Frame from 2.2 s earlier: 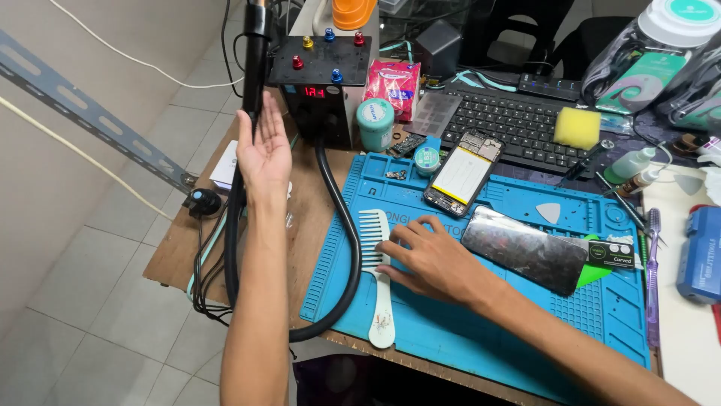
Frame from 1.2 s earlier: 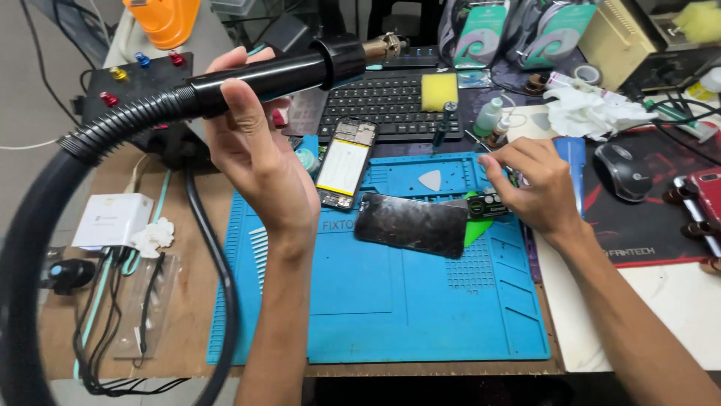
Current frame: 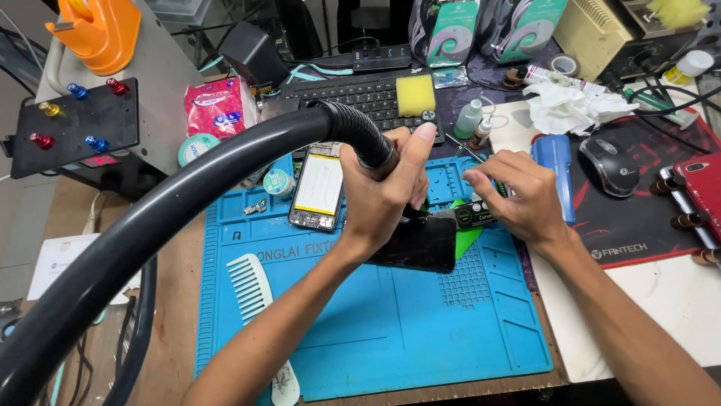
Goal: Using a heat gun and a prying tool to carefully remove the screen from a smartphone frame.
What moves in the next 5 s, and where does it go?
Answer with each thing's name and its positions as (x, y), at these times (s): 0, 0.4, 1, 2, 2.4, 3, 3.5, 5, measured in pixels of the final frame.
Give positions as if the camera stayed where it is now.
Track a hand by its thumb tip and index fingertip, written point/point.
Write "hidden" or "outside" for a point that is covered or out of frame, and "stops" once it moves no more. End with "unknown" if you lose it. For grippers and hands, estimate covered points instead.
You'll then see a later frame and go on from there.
black hot air gun with hose: (383, 164) (380, 158) (376, 146) (377, 144) (382, 154) (383, 165) (389, 173) (361, 184)
left hand: (431, 127)/(413, 189) (431, 126)/(406, 188) (423, 122)/(399, 178) (423, 124)/(401, 177) (433, 131)/(409, 186) (436, 136)/(414, 193) (441, 145)/(412, 195) (405, 147)/(388, 205)
right hand: (469, 169)/(469, 179) (467, 170)/(468, 181) (465, 171)/(463, 181) (465, 174)/(463, 181) (464, 176)/(463, 182) (461, 181)/(459, 186) (463, 182)/(461, 188) (458, 186)/(458, 193)

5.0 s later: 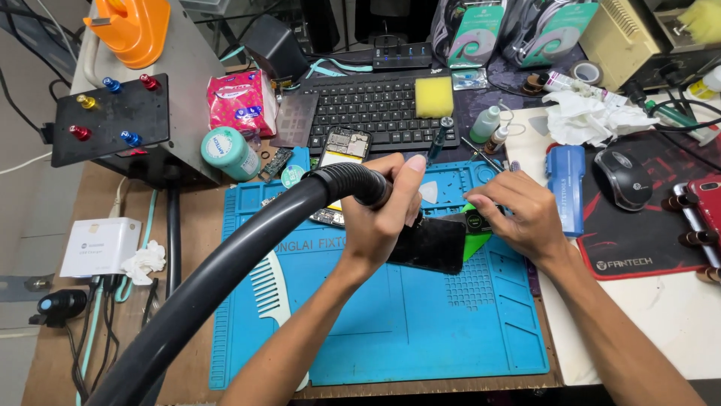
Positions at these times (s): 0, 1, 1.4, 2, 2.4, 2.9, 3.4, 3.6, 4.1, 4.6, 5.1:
black hot air gun with hose: (377, 192) (351, 200) (340, 196) (328, 193) (340, 194) (365, 205) (371, 206) (370, 206) (360, 204) (356, 203) (354, 204)
left hand: (421, 159)/(402, 214) (382, 161)/(379, 216) (370, 158)/(366, 213) (355, 153)/(355, 206) (367, 158)/(365, 209) (390, 167)/(387, 217) (395, 168)/(396, 217) (393, 169)/(394, 219) (386, 165)/(385, 218) (383, 165)/(380, 219) (384, 164)/(379, 218)

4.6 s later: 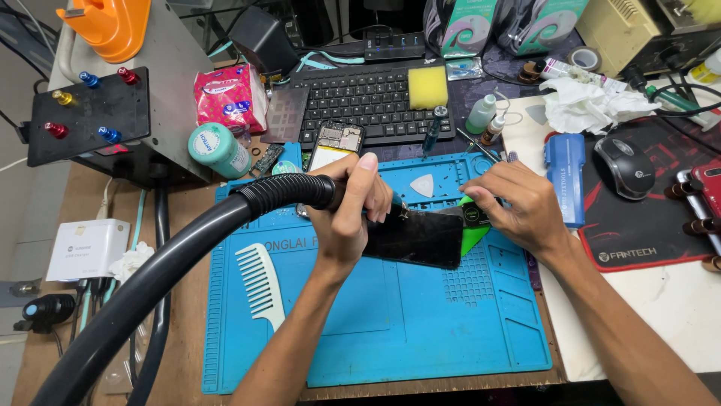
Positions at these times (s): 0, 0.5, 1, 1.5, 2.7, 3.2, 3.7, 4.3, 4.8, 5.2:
black hot air gun with hose: (346, 196) (344, 197) (336, 193) (320, 188) (333, 190) (349, 193) (359, 197) (350, 196) (343, 196) (333, 192)
left hand: (373, 155)/(372, 212) (374, 154)/(371, 212) (364, 153)/(363, 211) (348, 146)/(347, 203) (359, 153)/(358, 206) (373, 154)/(374, 208) (380, 158)/(385, 211) (377, 157)/(377, 212) (372, 154)/(370, 213) (361, 152)/(363, 211)

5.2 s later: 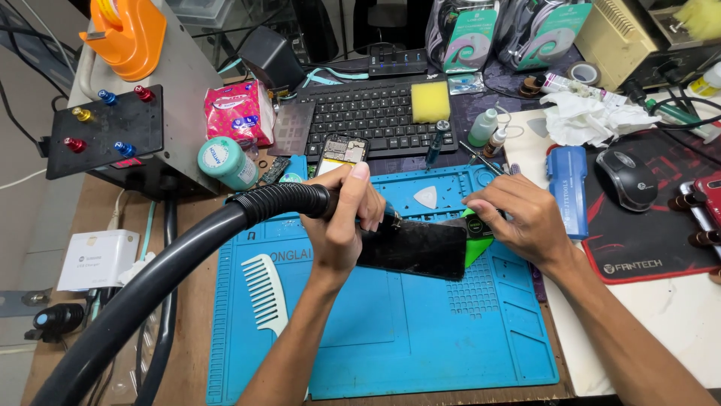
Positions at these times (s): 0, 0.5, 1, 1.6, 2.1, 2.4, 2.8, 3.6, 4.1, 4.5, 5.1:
black hot air gun with hose: (338, 204) (331, 201) (326, 200) (327, 201) (329, 198) (336, 202) (347, 205) (358, 207) (354, 208) (352, 209) (346, 206)
left hand: (365, 165)/(367, 222) (358, 161)/(359, 217) (352, 160)/(356, 216) (350, 159)/(353, 215) (354, 160)/(355, 215) (362, 162)/(363, 215) (370, 167)/(372, 220) (380, 169)/(381, 220) (378, 171)/(379, 223) stops

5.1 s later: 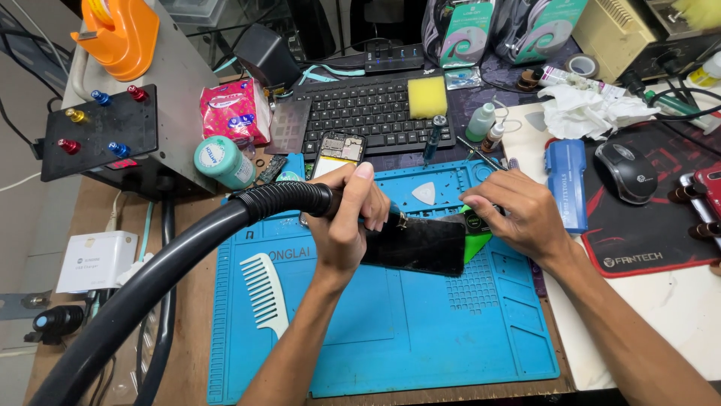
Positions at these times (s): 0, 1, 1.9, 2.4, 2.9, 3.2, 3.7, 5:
black hot air gun with hose: (342, 204) (331, 200) (329, 200) (331, 200) (331, 201) (331, 200) (329, 201) (321, 197)
left hand: (371, 166)/(370, 220) (360, 161)/(360, 218) (359, 161)/(359, 217) (360, 162)/(360, 217) (360, 162)/(360, 217) (362, 162)/(361, 217) (359, 162)/(359, 218) (347, 157)/(351, 211)

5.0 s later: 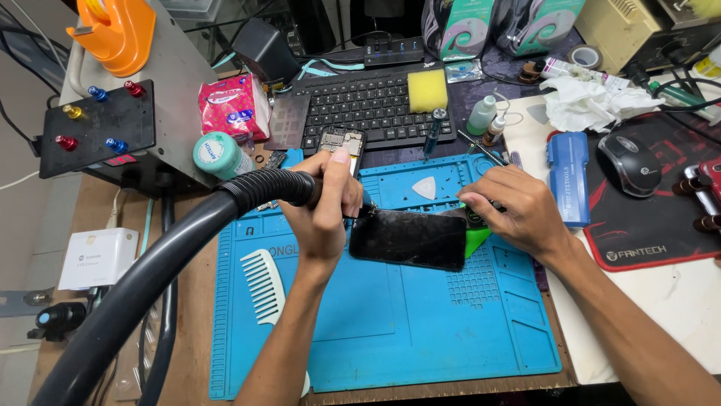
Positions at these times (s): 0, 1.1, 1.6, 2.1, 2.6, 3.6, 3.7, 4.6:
black hot air gun with hose: (320, 192) (325, 193) (334, 197) (340, 199) (345, 201) (344, 202) (344, 203) (336, 199)
left hand: (345, 151)/(350, 206) (354, 155)/(357, 209) (360, 158)/(360, 212) (368, 161)/(368, 214) (374, 163)/(374, 216) (374, 163)/(372, 216) (374, 164)/(372, 219) (329, 169)/(360, 208)

